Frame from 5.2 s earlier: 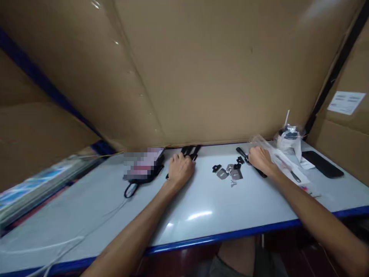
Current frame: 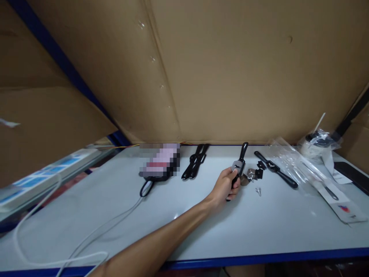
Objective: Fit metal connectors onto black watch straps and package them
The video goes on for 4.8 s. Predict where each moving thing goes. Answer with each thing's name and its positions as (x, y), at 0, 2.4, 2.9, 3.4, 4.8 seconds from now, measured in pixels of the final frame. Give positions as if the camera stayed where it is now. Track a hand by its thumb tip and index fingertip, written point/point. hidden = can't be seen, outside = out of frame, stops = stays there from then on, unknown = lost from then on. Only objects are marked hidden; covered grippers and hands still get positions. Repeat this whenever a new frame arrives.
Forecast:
slotted silver metal plate: (237, 166) (235, 166) (234, 165) (230, 162) (237, 166)
left hand: (240, 170)/(235, 175) (240, 168)/(234, 173) (239, 167)/(233, 174) (233, 167)/(230, 172) (242, 170)/(234, 177)

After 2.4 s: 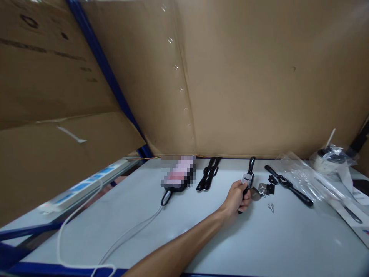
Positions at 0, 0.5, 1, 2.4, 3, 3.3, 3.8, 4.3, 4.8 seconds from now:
black strap with a wide centre: (248, 181) (247, 180) (243, 178) (249, 181) (248, 181) (249, 181) (249, 182) (250, 184) (257, 193)
slotted silver metal plate: (247, 179) (246, 178) (242, 175) (248, 180) (247, 179) (248, 179) (248, 180) (249, 182) (256, 190)
small black clamp cap: (270, 189) (270, 189) (270, 189) (270, 189) (270, 189) (270, 189) (275, 191) (271, 182) (268, 172)
left hand: (251, 182)/(245, 186) (251, 180)/(244, 187) (244, 181)/(242, 185) (254, 183)/(246, 191) (253, 183)/(246, 190) (252, 184)/(245, 191) (253, 183)/(246, 191) (252, 186)/(246, 191) (257, 194)/(254, 198)

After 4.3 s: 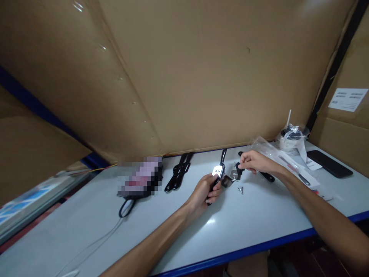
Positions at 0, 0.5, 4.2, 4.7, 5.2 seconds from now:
black strap with a wide centre: (219, 173) (226, 181) (224, 180) (225, 178) (217, 171)
slotted silver metal plate: (217, 172) (225, 178) (222, 177) (223, 175) (215, 170)
small black clamp cap: (239, 168) (235, 159) (227, 177) (227, 175) (219, 169)
left hand: (221, 175)/(215, 181) (227, 181)/(223, 186) (225, 180)/(219, 185) (225, 178)/(218, 185) (218, 173)/(214, 180)
right hand: (238, 167)/(244, 168) (234, 162)/(233, 158) unknown

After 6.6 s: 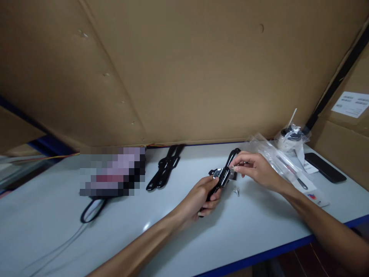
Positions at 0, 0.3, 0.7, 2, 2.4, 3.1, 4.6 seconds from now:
black strap with a wide centre: (223, 178) (222, 188) (223, 189) (224, 188) (225, 187) (222, 188) (225, 186)
small black clamp cap: (224, 175) (224, 184) hidden hidden (226, 186) hidden (228, 184)
small silver screw: (230, 168) (223, 178) (221, 181) (221, 181) (225, 181) (221, 183) (226, 177)
left hand: (222, 178)/(216, 187) (226, 184)/(221, 192) (227, 185)/(221, 193) (225, 187)/(230, 184) (225, 187)/(229, 177) (225, 188)/(230, 179) (224, 188)/(225, 175)
right hand: (233, 168)/(229, 170) (226, 176)/(222, 178) (225, 178)/(223, 185) (223, 178)/(221, 179) (225, 174)/(225, 182) (223, 182)/(227, 192) (227, 172)/(236, 186)

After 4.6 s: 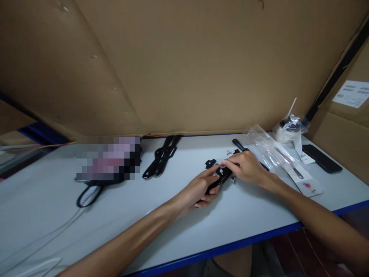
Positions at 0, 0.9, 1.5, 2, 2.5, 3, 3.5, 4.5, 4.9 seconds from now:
black strap with a wide centre: (222, 175) (220, 176) (220, 177) (220, 177) (220, 177) (221, 177) (221, 177) (222, 166) (219, 167)
small black clamp cap: (224, 173) hidden hidden hidden hidden hidden hidden (223, 166) (218, 162)
left hand: (220, 176)/(222, 165) (219, 177)/(225, 169) (220, 177)/(226, 171) (219, 177)/(226, 172) (220, 178)/(227, 173) (219, 177)/(226, 170) (221, 178)/(227, 172) (224, 171)/(222, 160) (224, 170)/(224, 165)
right hand: (223, 161)/(233, 174) (218, 166)/(230, 180) (217, 168)/(226, 181) (217, 167)/(227, 181) (217, 167)/(224, 181) (220, 165)/(229, 179) (218, 166)/(224, 180) (222, 168)/(218, 163) (218, 169)/(220, 166)

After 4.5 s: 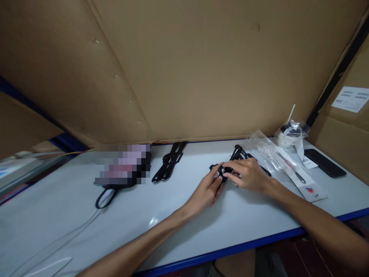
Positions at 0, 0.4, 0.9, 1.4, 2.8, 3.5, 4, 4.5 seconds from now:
black strap with a wide centre: (225, 171) (222, 172) (213, 164) (222, 168) (240, 161) (242, 160) stops
slotted silver metal plate: hidden hidden (210, 162) (219, 165) hidden hidden hidden hidden
small black clamp cap: (225, 171) (221, 167) (215, 162) (223, 166) hidden hidden hidden hidden
small silver screw: (223, 170) (221, 169) (213, 161) (222, 165) hidden hidden hidden hidden
left hand: (227, 175)/(225, 165) (227, 175)/(227, 170) (219, 172)/(211, 170) (228, 179)/(226, 159) (218, 166)/(212, 150) (217, 164)/(210, 150) (200, 162)/(204, 151) (182, 158)/(175, 157)
right hand: (225, 172)/(221, 168) (221, 173)/(223, 170) (234, 154)/(238, 166) (223, 161)/(225, 172) (238, 155)/(239, 155) (242, 155)/(243, 156) (239, 153)/(239, 157) (241, 154)/(240, 156)

